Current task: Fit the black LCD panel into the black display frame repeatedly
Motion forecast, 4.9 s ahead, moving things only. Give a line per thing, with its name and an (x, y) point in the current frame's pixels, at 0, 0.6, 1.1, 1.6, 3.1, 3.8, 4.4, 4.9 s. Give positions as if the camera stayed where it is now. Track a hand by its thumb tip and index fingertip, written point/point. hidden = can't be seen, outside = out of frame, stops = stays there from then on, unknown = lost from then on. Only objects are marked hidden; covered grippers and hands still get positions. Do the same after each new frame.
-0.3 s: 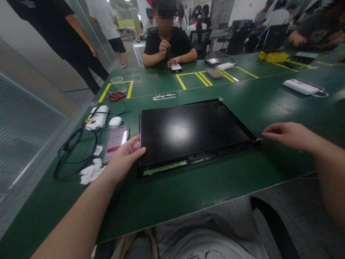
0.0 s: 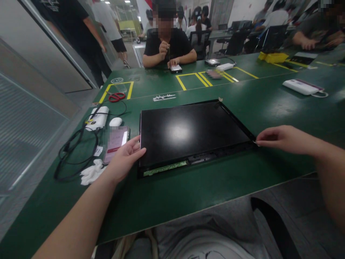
black LCD panel: (193, 132) (193, 132) (193, 131) (194, 120) (206, 121) (205, 124) (202, 128) (201, 128)
left hand: (150, 149)/(149, 136) (150, 148)/(147, 135) (149, 149)/(147, 134) (145, 148)/(139, 128) (158, 166)/(160, 143) (157, 162)/(160, 147) (158, 164)/(162, 149) (159, 164)/(162, 151)
right hand: (254, 145)/(257, 145) (264, 98)/(263, 97) (238, 119)/(235, 116) (241, 118)/(240, 112) (252, 108)/(237, 105) (245, 115)/(238, 112) (244, 119)/(239, 113) (240, 122)/(238, 114)

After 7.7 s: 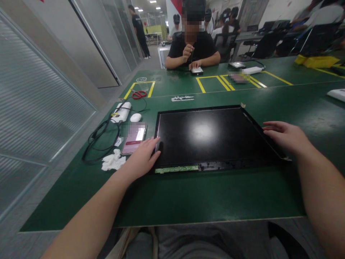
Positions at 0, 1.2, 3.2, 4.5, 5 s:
black LCD panel: (211, 136) (206, 134) (209, 126) (281, 102) (283, 106)
left hand: (159, 150)/(159, 139) (154, 143)/(149, 132) (163, 146)/(161, 128) (168, 154)/(171, 149) (168, 160)/(174, 154)

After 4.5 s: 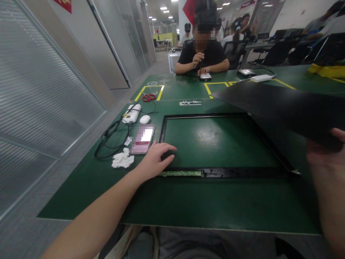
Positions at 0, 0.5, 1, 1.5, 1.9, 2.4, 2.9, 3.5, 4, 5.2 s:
black LCD panel: (291, 112) (293, 115) (295, 119) (297, 122) (294, 116) (288, 107) (237, 129) (206, 138) (209, 140) (213, 141)
left hand: (174, 156)/(177, 152) (174, 162)/(180, 157) (175, 163)/(180, 154) (175, 163)/(180, 155) (174, 163)/(179, 156) (162, 141)/(163, 134) (156, 138)/(165, 133) (156, 142)/(161, 126) (165, 143)/(166, 130) (169, 144)/(169, 133)

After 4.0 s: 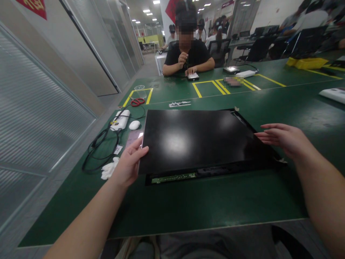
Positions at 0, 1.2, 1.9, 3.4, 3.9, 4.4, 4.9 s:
left hand: (153, 149)/(155, 134) (160, 148)/(160, 137) (160, 150)/(160, 137) stops
right hand: (263, 133)/(261, 128) (260, 133)/(259, 127) (264, 131)/(262, 127) (252, 139)/(253, 137) (256, 140)/(252, 136) (264, 143)/(253, 136) (265, 143)/(253, 136)

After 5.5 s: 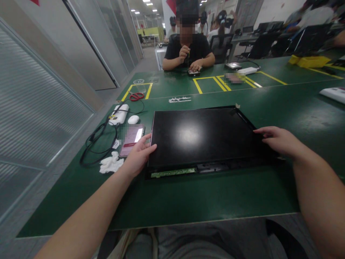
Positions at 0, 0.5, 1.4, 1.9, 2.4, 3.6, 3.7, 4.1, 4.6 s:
left hand: (160, 147)/(156, 135) (160, 146)/(157, 135) (159, 149)/(158, 142) (158, 150)/(158, 142) (159, 150)/(158, 141) (172, 186)/(182, 161) (172, 183)/(182, 161) (172, 182)/(181, 162) (173, 182)/(180, 159)

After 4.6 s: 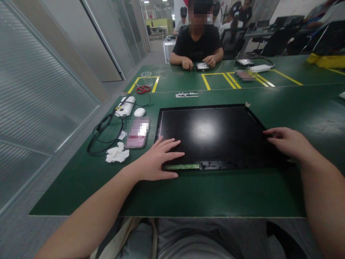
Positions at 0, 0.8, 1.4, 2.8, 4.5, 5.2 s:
left hand: (176, 176)/(185, 154) (173, 155)/(169, 140) (172, 151)/(170, 136) (160, 139)/(155, 124) (162, 134)/(167, 126) (169, 143)/(168, 126)

